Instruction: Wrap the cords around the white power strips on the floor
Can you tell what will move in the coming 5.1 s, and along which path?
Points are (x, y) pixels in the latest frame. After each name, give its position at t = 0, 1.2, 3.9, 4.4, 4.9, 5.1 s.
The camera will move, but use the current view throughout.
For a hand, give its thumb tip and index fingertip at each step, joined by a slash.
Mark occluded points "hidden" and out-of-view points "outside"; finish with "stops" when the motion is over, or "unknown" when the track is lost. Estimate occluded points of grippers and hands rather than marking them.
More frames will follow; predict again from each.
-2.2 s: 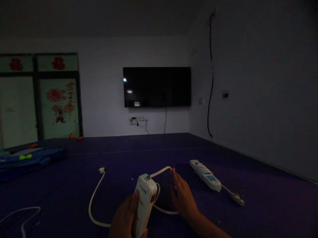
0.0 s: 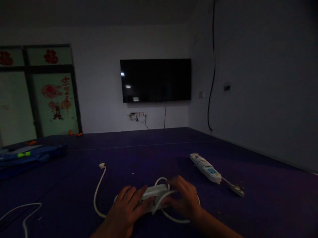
white Philips power strip with cord: (143, 200) (134, 187) (151, 201) (136, 186) stops
left hand: (124, 217)/(152, 199) (129, 196)/(124, 179) (136, 214)/(142, 195) (127, 196)/(131, 177) (122, 199)/(133, 176) (124, 199)/(132, 176)
right hand: (162, 199)/(164, 184) (160, 198)/(159, 200) (160, 195)/(154, 193) (157, 201)/(155, 205) stops

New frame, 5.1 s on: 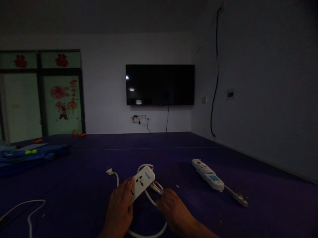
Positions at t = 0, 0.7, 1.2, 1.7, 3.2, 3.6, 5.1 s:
white Philips power strip with cord: (136, 188) (136, 188) (137, 189) (136, 189) (114, 132) (62, 137) (68, 134)
left hand: (124, 201)/(133, 178) (127, 199)/(134, 179) (136, 197)/(133, 181) (136, 197)/(131, 179) (126, 132)/(99, 121) (78, 129)/(28, 120) (86, 128)/(64, 123)
right hand: (160, 206)/(154, 208) (157, 208)/(153, 209) (158, 207)/(153, 208) (162, 202)/(153, 198) (162, 179)/(154, 178) (171, 175)/(165, 174) (143, 181)/(139, 181)

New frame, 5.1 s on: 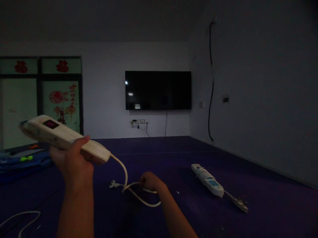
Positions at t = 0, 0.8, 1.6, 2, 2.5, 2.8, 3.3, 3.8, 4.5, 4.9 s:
white Philips power strip with cord: (70, 140) (135, 159) (122, 150) (112, 155) (132, 157) (142, 159) (130, 153) (130, 155) (136, 155) (130, 153)
left hand: (89, 135)/(68, 130) (145, 150)/(142, 147) (129, 137)/(128, 142) (124, 143)/(118, 144) (143, 151)/(135, 141) (154, 153)/(145, 143) (141, 144)/(130, 138) (140, 150)/(131, 140) (147, 154)/(139, 140) (144, 149)/(134, 136)
right hand: (143, 187)/(139, 187) (147, 148)/(146, 145) (138, 166)/(138, 173) (154, 163)/(151, 166) (160, 165)/(159, 168) (149, 164)/(149, 169) (149, 146)/(148, 157) (144, 158)/(144, 165) (160, 153)/(159, 158) (167, 166)/(169, 170)

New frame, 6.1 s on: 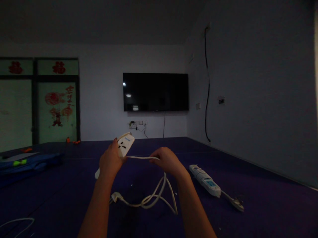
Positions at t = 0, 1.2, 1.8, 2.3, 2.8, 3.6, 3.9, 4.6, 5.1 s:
white Philips power strip with cord: (117, 153) (146, 174) (144, 161) (143, 156) (128, 148) (131, 159) (135, 165) (133, 162) (114, 149)
left hand: (125, 156)/(116, 139) (151, 191)/(162, 164) (152, 171)/(147, 150) (149, 162)/(143, 141) (137, 152)/(127, 137) (135, 166)/(141, 146) (138, 173)/(147, 154) (143, 168)/(142, 148) (125, 146)/(111, 136)
right hand: (152, 162)/(150, 163) (155, 151)/(153, 152) unknown

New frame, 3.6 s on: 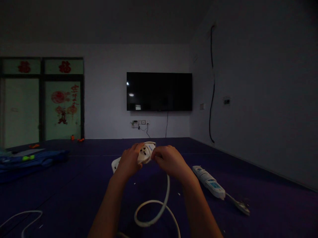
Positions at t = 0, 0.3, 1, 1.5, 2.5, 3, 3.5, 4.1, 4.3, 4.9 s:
white Philips power strip with cord: (135, 157) (140, 164) (138, 161) (119, 147) (142, 167) (157, 171) (152, 157) (133, 150) (132, 151) (142, 150)
left hand: (139, 165)/(145, 145) (142, 172)/(151, 153) (147, 167)/(147, 148) (130, 145)/(116, 135) (149, 178)/(154, 154) (167, 191)/(166, 144) (162, 166)/(154, 135) (141, 146)/(130, 133) (140, 145)/(128, 134) (138, 144)/(137, 132)
right hand: (158, 159)/(151, 160) (160, 155)/(156, 155) (154, 156)/(152, 154) (147, 180)/(137, 155) (171, 141)/(170, 141) (164, 147)/(160, 149) unknown

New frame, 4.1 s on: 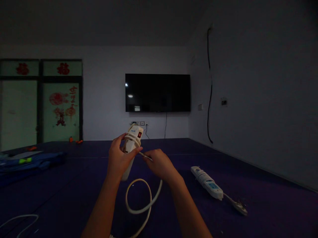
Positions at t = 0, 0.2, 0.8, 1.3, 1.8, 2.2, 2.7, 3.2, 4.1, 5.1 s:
white Philips power strip with cord: (131, 151) (129, 152) (139, 151) (147, 153) (150, 150) (151, 148) (138, 149) (116, 152) (158, 175) (161, 189)
left hand: (138, 147)/(127, 134) (137, 146)/(125, 135) (135, 145)/(135, 134) (146, 149)/(143, 136) (152, 153)/(143, 142) (150, 161)/(144, 143) (137, 161)/(135, 147) (118, 161)/(114, 153) (144, 176)/(156, 165) (147, 182)/(165, 179)
right hand: (145, 158)/(144, 164) (146, 160)/(143, 164) (141, 148)/(144, 156) (154, 145)/(154, 146) (160, 142)/(160, 151) (160, 142)/(160, 147) (156, 156)/(154, 154) (166, 160)/(164, 162) (173, 139)/(170, 137) (184, 146)/(182, 145)

